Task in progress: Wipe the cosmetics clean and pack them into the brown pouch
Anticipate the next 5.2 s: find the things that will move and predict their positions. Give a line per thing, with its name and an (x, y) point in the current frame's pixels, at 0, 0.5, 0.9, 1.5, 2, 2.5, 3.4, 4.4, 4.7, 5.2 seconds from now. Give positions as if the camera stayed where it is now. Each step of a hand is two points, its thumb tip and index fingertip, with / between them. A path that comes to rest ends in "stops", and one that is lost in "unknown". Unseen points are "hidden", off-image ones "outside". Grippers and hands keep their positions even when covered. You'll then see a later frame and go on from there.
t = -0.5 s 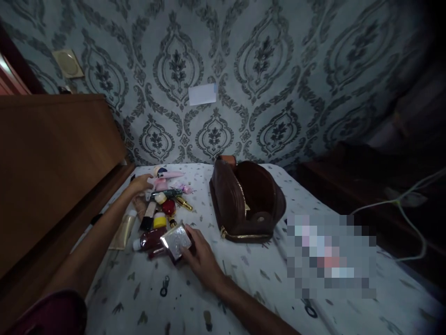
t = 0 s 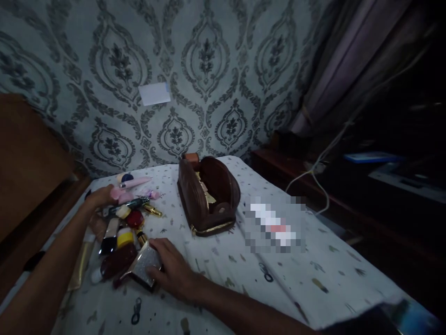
round pink-lidded jar: (114, 199) (105, 201) (166, 239) (159, 259) (152, 276) (115, 272) (160, 278) (148, 280) (153, 281) (155, 286)
square glittery compact: (146, 264) (149, 270) (155, 281) hidden hidden (152, 254) (159, 246) stops
white wipe: hidden hidden hidden (170, 257) (145, 251) (124, 238) hidden (133, 273) (138, 276) (144, 278)
right hand: (148, 274)/(146, 242) (152, 255)/(153, 233) (163, 235)/(164, 229) (157, 264)/(155, 254) (144, 283)/(150, 253) (154, 266)/(149, 241) (159, 278)/(163, 274) (153, 285)/(157, 271) (151, 289)/(149, 268) (148, 288)/(156, 278)

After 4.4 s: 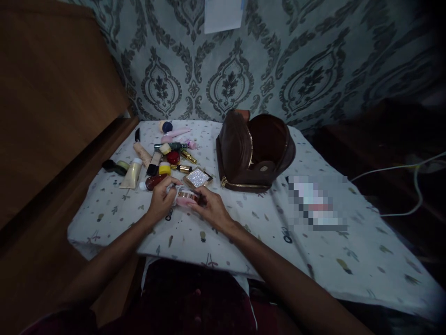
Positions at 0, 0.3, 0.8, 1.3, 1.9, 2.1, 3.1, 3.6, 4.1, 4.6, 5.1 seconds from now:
round pink-lidded jar: (187, 196) (191, 197) (193, 200) (189, 201) (189, 202) (189, 202) (191, 201) (193, 201) (192, 201) (197, 200) (189, 203)
white wipe: (174, 190) (179, 192) (183, 195) (177, 193) hidden hidden hidden (181, 187) (185, 192) (187, 194) (177, 198)
left hand: (174, 188)/(181, 187) (179, 187)/(185, 190) (179, 189)/(185, 192) (178, 188)/(182, 192) (179, 189)/(183, 193) (176, 191)/(181, 196) (176, 192)/(181, 194) (182, 186)/(185, 184) (188, 184)/(189, 185) (189, 196)/(193, 188) (172, 200)/(186, 193)

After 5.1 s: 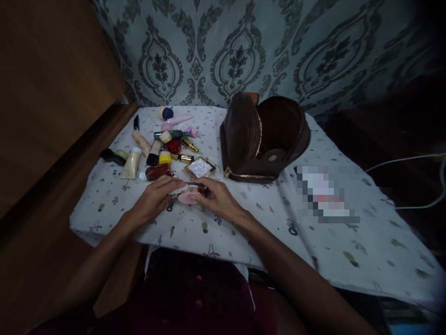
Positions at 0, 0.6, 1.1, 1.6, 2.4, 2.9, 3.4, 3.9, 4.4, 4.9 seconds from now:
round pink-lidded jar: (191, 195) (193, 194) (200, 192) (201, 184) (207, 171) (204, 174) (198, 179) (202, 174) (204, 180) (194, 190)
white wipe: (178, 190) (185, 189) (187, 192) (181, 191) (199, 189) (186, 179) (189, 176) (190, 190) (182, 179) (178, 189)
left hand: (172, 191)/(187, 184) (178, 192)/(192, 187) (179, 194)/(193, 187) (178, 195)/(187, 186) (191, 196)/(207, 187) (186, 184)/(188, 169) (193, 175)/(198, 166) (183, 194)/(198, 188) (181, 183)/(186, 178) (176, 192)/(184, 187)
right hand: (190, 195)/(190, 189) (190, 196)/(188, 181) (194, 193)/(192, 181) (203, 176)/(202, 174) (210, 169)/(207, 166) (216, 163)/(207, 164) (207, 173)/(203, 166) (213, 165)/(207, 164) (216, 163)/(203, 162) (188, 205)/(187, 172)

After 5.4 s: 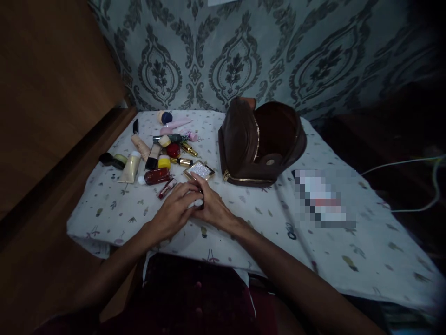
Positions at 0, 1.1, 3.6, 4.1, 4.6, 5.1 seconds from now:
round pink-lidded jar: (198, 197) (208, 169) hidden (258, 123) stops
white wipe: (196, 203) (173, 188) hidden hidden (177, 188) (168, 180)
left hand: (191, 203)/(206, 197) (177, 189)/(182, 179) (187, 195)/(201, 188) (194, 195)/(203, 190) (174, 190)/(183, 185) (160, 185)/(172, 181)
right hand: (187, 210)/(190, 172) (224, 165)/(211, 161) (257, 120)/(256, 118) (290, 141)/(275, 147) (195, 187)/(203, 164) (199, 189)/(201, 170)

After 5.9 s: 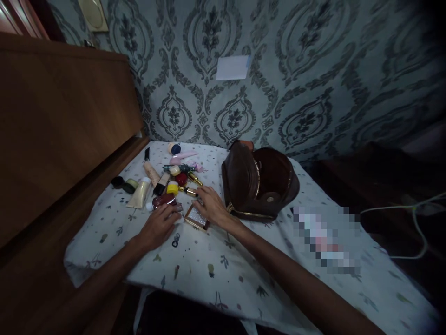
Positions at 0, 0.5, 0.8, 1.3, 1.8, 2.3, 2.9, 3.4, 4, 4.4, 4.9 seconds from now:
square glittery compact: (197, 216) (197, 216) (197, 216) (197, 216) (199, 217) (199, 219) (204, 217) (206, 219) (209, 220) (216, 224) (205, 217)
white wipe: (179, 220) (178, 216) (178, 215) (174, 212) (187, 203) (193, 200) (193, 207) (192, 211) (205, 210) (220, 221) (200, 212)
gold and black lipstick: (190, 192) (189, 189) (192, 182) (187, 188) stops
left hand: (172, 220)/(182, 218) (172, 218)/(181, 215) (172, 217)/(180, 214) (171, 214)/(178, 210) (183, 203)/(192, 199) (191, 203)/(199, 202) (195, 208)/(199, 202) (193, 213)/(197, 205) (204, 219)/(208, 207) (214, 225)/(228, 215) (197, 216)/(205, 206)
right hand: (194, 202)/(192, 196) (192, 194)/(192, 193) (189, 189)/(190, 188) (193, 196)/(194, 189) (200, 229)/(201, 204) (201, 232)/(203, 203) (205, 227)/(211, 200) (208, 227)/(209, 202) (209, 228)/(208, 213) (209, 227)/(206, 216) (207, 226)/(206, 212)

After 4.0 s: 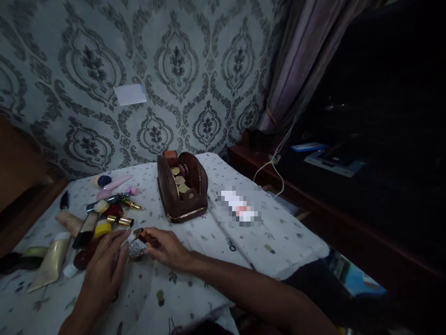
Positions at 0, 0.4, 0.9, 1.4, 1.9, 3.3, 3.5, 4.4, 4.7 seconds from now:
square glittery compact: (138, 245) (149, 244) (135, 243) (139, 244) (137, 245) (136, 241) (144, 242) (130, 243) (132, 241)
white wipe: (129, 237) (142, 241) (123, 243) (123, 246) (126, 249) (123, 238) (128, 242) (108, 242) (110, 243)
left hand: (128, 248)/(133, 232) (138, 249)/(148, 231) (121, 249)/(128, 233) (125, 250)/(130, 235) (127, 255)/(134, 240) (122, 247)/(128, 227) (129, 254)/(133, 230) (110, 248)/(113, 227) (112, 252)/(114, 229)
right hand: (142, 253)/(138, 237) (145, 250)/(139, 241) (142, 252)/(138, 237) (142, 248)/(137, 229) (145, 235)/(141, 227) (144, 237)/(143, 236) (146, 234)/(146, 233) (140, 242)/(139, 238) (141, 241)/(140, 236)

